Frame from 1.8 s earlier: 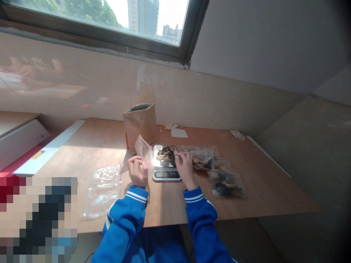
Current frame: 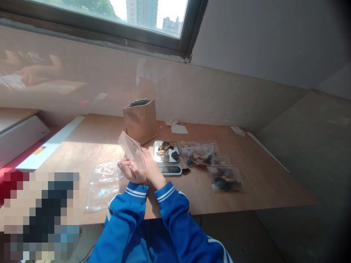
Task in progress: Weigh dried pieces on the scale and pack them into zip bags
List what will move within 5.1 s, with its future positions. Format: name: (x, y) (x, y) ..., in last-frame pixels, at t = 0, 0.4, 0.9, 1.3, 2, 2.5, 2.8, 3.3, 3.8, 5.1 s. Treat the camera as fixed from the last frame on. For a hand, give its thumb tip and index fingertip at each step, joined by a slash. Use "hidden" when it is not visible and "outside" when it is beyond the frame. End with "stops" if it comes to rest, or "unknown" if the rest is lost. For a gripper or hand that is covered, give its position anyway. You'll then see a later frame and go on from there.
clear zip bag: (132, 151) (131, 152) (130, 151) (132, 151) (135, 151) (137, 151) (137, 151) (138, 151) (142, 149) (147, 146)
left hand: (132, 164)/(135, 166) (131, 163)/(134, 166) (131, 163)/(133, 167) (132, 162)/(135, 166) (134, 162)/(136, 166) (136, 161)/(138, 164) (137, 161)/(138, 166) (137, 160)/(139, 165) (141, 158)/(143, 163) (141, 146)/(145, 142)

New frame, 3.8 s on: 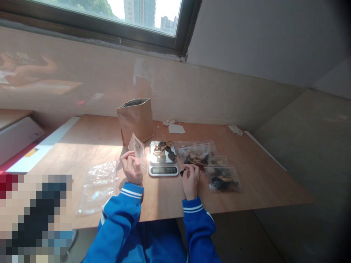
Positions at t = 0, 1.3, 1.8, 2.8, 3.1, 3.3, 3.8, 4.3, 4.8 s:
clear zip bag: (137, 150) (143, 147) (144, 146) (146, 148) stops
rounded dark dried piece: (172, 156) (172, 157) (169, 148) hidden hidden hidden hidden hidden hidden
left hand: (136, 159)/(139, 164) (137, 146)/(141, 143) (141, 151)/(143, 156) (140, 152)/(143, 155) (140, 152)/(143, 156) (140, 151)/(143, 156) (141, 151)/(144, 154) (140, 151)/(143, 155) (138, 151)/(143, 150)
right hand: (188, 170)/(183, 167) (174, 161)/(170, 155) (172, 147)/(172, 144) (165, 160)/(162, 156) (165, 159)/(163, 155) (165, 157)/(164, 154) (163, 145)/(164, 145) (169, 158)/(168, 155) (157, 137)/(155, 136)

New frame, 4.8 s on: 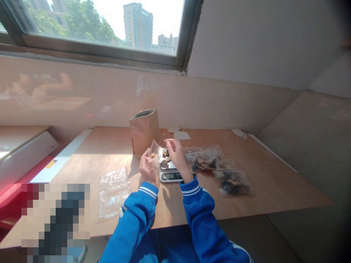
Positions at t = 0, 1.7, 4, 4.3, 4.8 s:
bunch of brown dried pieces: (166, 155) (166, 153) (153, 154) hidden hidden
left hand: (149, 157)/(153, 157) (147, 157)/(150, 153) (145, 157)/(146, 152) (146, 157)/(147, 154) (145, 158)/(149, 157)
right hand: (166, 143)/(164, 143) (164, 150)/(164, 145) (158, 150)/(157, 144) (176, 158)/(173, 154) (165, 155)/(159, 150)

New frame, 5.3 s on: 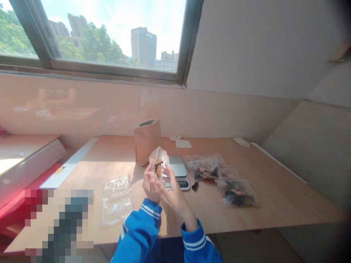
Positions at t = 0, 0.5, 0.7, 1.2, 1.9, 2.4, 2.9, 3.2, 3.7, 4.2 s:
clear zip bag: (160, 164) (173, 199) (172, 194) (170, 192) (172, 191) stops
left hand: (152, 173)/(157, 174) (155, 175)/(154, 170) (156, 176)/(157, 176) (152, 178)/(152, 179) (153, 180)/(153, 179) (153, 180)/(152, 181) (158, 182)/(155, 182) (159, 183)/(157, 183) (161, 184)/(159, 183) (162, 185)/(162, 183)
right hand: (159, 180)/(163, 164) (179, 179)/(172, 179) (185, 179)/(179, 177) (186, 181)/(181, 181) (191, 182)/(184, 179) (191, 183)/(186, 183) (187, 183)/(185, 182) (187, 183)/(186, 182) (184, 184)/(182, 183) (188, 183)/(182, 183)

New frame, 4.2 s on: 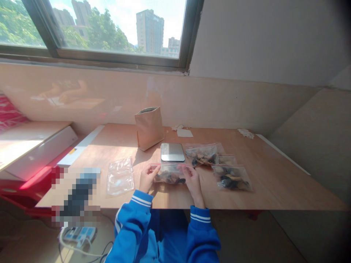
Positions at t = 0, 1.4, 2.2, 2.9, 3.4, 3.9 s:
clear zip bag: (169, 174) (170, 176) (168, 176) (166, 175) (204, 159) (206, 161)
left hand: (160, 166)/(160, 165) (165, 168)/(164, 167) (168, 170)/(168, 169) (151, 162)/(161, 169) (147, 150)/(154, 153) (150, 149)/(139, 140)
right hand: (183, 166)/(179, 166) (175, 169)/(174, 169) (169, 170)/(169, 170) (178, 164)/(171, 169) (226, 149)/(214, 156) (205, 161)/(202, 157)

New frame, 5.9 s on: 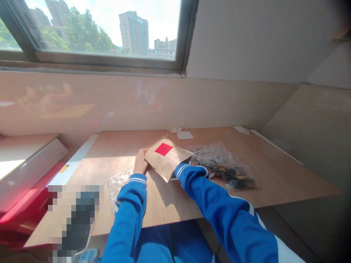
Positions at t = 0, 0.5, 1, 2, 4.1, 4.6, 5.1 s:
brown paper pouch with red label: (166, 157) (166, 157) (162, 152) (160, 143) (164, 154) (163, 153) (160, 150)

